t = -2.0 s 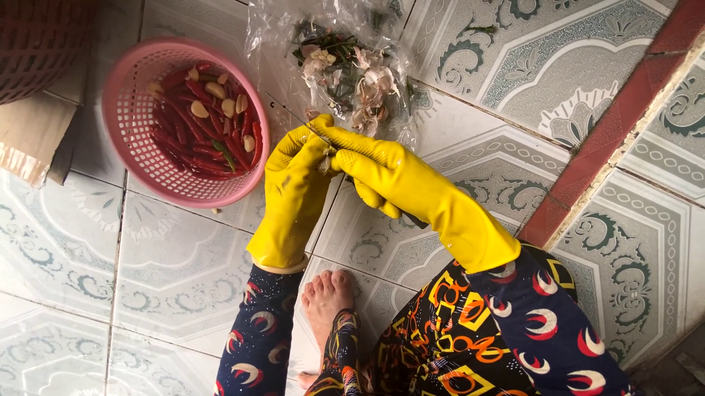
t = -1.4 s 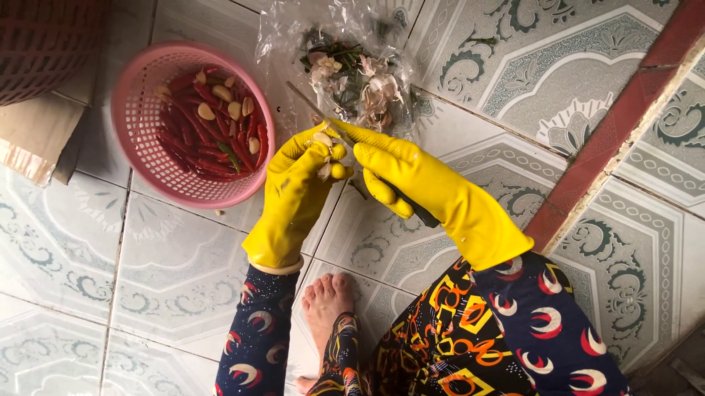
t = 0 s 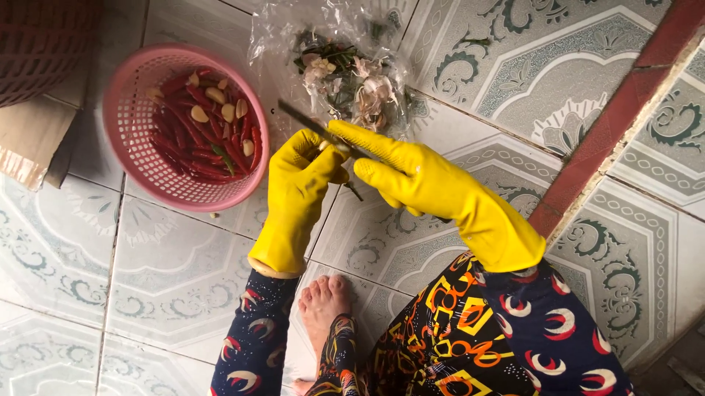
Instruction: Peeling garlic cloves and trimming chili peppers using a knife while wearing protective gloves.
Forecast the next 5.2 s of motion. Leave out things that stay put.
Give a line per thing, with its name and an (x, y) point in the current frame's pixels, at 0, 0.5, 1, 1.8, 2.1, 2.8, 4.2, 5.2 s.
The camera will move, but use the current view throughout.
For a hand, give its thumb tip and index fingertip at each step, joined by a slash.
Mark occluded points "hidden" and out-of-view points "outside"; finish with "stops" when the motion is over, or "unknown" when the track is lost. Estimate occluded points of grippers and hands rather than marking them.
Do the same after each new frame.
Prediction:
dark-bladed knife: (344, 145) (348, 147) (341, 157) (350, 143) (356, 119) (339, 149) (361, 156) (346, 168)
garlic clove: (324, 146) (328, 150) (327, 148) (325, 140) (325, 137) hidden (328, 141) (324, 164)
left hand: (345, 144)/(339, 141) (336, 151)/(335, 148) (336, 147)/(337, 140) (328, 123)/(337, 128) (313, 143)/(319, 133) (313, 140)/(319, 133) (334, 138)/(313, 103) (314, 149)/(332, 131)
right hand: (365, 167)/(343, 134) (371, 166)/(348, 137) (361, 175)/(339, 149) (366, 160)/(342, 132) (375, 146)/(353, 113) (351, 165)/(332, 132) (372, 177)/(354, 137) (370, 192)/(347, 140)

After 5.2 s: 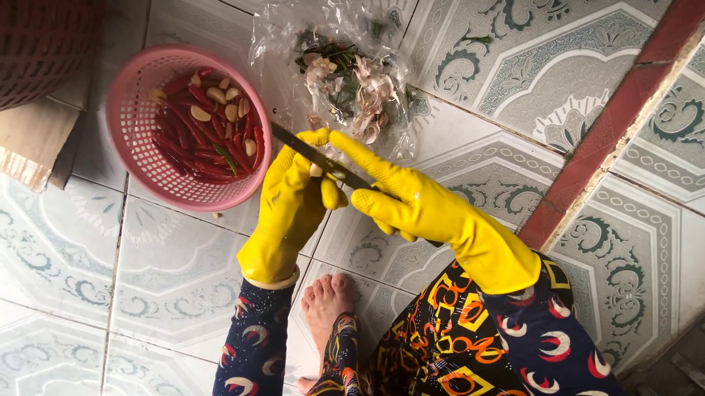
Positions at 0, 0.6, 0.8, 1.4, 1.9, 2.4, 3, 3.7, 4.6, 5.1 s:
dark-bladed knife: (339, 173) (344, 169) (350, 164) (353, 146) (352, 167) (342, 171) (344, 170) (347, 169) (339, 176) (337, 177)
garlic clove: (317, 168) (335, 156) (338, 160) (329, 157) (326, 152) (329, 159) (332, 168) (331, 167) (323, 173) hidden
left hand: (306, 153)/(325, 134) (323, 152)/(327, 155) (328, 150)/(328, 149) (328, 152)/(335, 148) (322, 151)/(325, 145) (319, 156)/(326, 157) (324, 157)/(330, 155) (331, 163)/(332, 150) (323, 166)/(328, 151) (322, 169)/(331, 152)
right hand: (364, 196)/(341, 144) (359, 192)/(338, 145) (360, 186)/(340, 145) (364, 165)/(348, 126) (363, 183)/(340, 142) (353, 187)/(330, 145) (356, 187)/(338, 154) (352, 192)/(337, 142) (339, 196)/(327, 149) (340, 200)/(332, 151)

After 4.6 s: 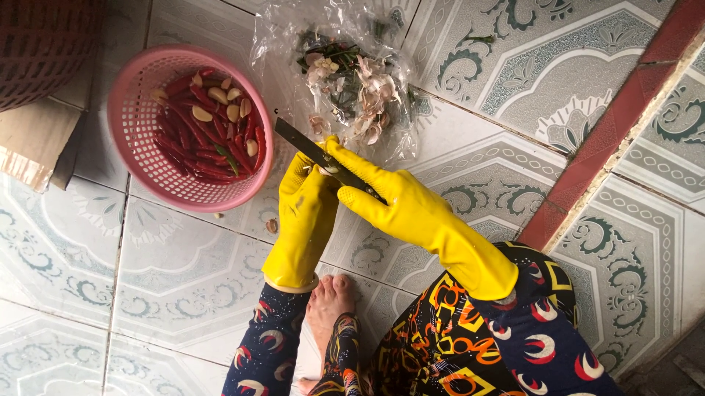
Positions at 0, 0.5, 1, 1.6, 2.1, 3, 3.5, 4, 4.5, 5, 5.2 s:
left hand: (325, 164)/(331, 149) (325, 167)/(334, 150) (328, 170)/(338, 149) (325, 172)/(334, 149) (331, 171)/(341, 147) (338, 173)/(349, 150) (339, 186)/(345, 154) (327, 186)/(343, 150) (329, 185)/(342, 151) (328, 160)/(326, 140) (322, 153)/(325, 138)
right hand: (342, 194)/(330, 146) (342, 198)/(334, 148) (345, 198)/(341, 153) (346, 195)/(343, 150) (346, 200)/(342, 151) (345, 198)/(342, 150) (344, 198)/(342, 152) (343, 200)/(342, 155) (344, 200)/(343, 155) (340, 201)/(328, 150) (344, 191)/(332, 144)

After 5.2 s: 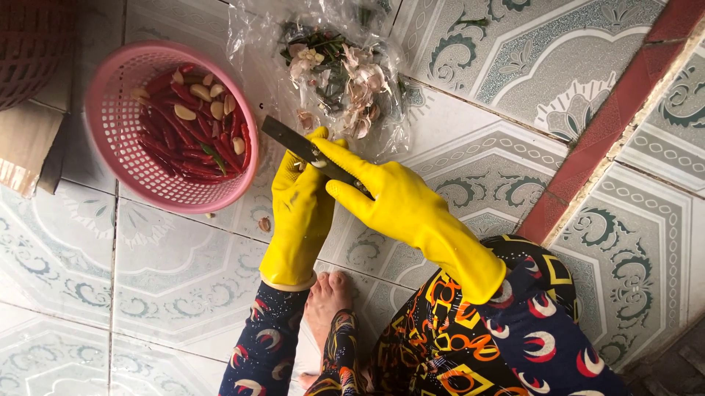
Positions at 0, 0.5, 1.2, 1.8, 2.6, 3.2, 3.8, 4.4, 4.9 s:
dark-bladed knife: (328, 166) (336, 160) (339, 166) (337, 170) (295, 193) (228, 184) (312, 195) (359, 171) (368, 164)
garlic clove: hidden (320, 162) (314, 161) (310, 160) hidden hidden (205, 199) stops
garlic clove: hidden hidden hidden hidden hidden (188, 193) (286, 191) (342, 165) (346, 156)
left hand: (315, 152)/(319, 136) (339, 167)/(329, 147) (324, 157)/(312, 138) (322, 165)/(316, 144) (271, 172)/(262, 154) (192, 191)/(174, 169) (311, 184)/(285, 153) (345, 172)/(327, 138) (343, 165)/(337, 133)
right hand: (338, 190)/(326, 142) (342, 182)/(328, 140) (351, 187)/(333, 153) (351, 190)/(331, 148) (307, 217)/(278, 174) (232, 195)/(222, 156) (328, 220)/(308, 171) (372, 181)/(348, 162) (374, 182)/(358, 152)

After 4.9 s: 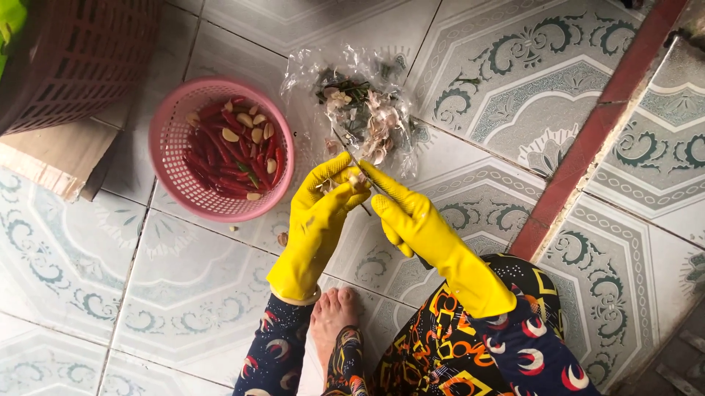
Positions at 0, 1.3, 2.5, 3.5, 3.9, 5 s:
dark-bladed knife: (372, 185) (359, 183) (362, 187) (373, 168) (372, 171) (355, 186)
pink basket of chilies and garlic: (221, 148) (221, 148) (221, 148) (206, 143) (186, 138) (186, 138)
garlic clove: (354, 177) hidden (343, 175) hidden hidden (342, 168)
left hand: (352, 184)/(347, 157) (348, 166)/(343, 157) (353, 179)/(348, 174) (305, 156)/(308, 134) (320, 157)/(311, 147) (340, 172)/(345, 163)
right hand: (377, 200)/(364, 175) (367, 201)/(353, 162) (373, 201)/(354, 169) (381, 183)/(376, 149) (377, 187)/(367, 158) (364, 200)/(349, 170)

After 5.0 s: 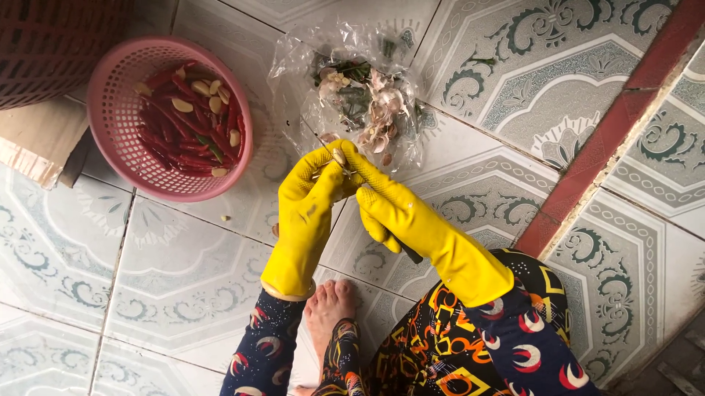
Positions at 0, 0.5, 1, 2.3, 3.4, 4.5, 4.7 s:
dark-bladed knife: (352, 176) (349, 172) (353, 170) (363, 164) (426, 134) (412, 163) (402, 175)
left hand: (337, 161)/(342, 150) (342, 158)/(346, 154) (338, 158)/(339, 153) (335, 160)/(332, 148) (222, 229)/(200, 214) (218, 210)/(220, 195) (278, 237)/(247, 206)
right hand: (363, 191)/(346, 158) (360, 189)/(344, 158) (365, 182)/(345, 155) (373, 177)/(358, 145) (419, 162)/(420, 121) (412, 194)/(419, 143) (404, 206)/(404, 157)

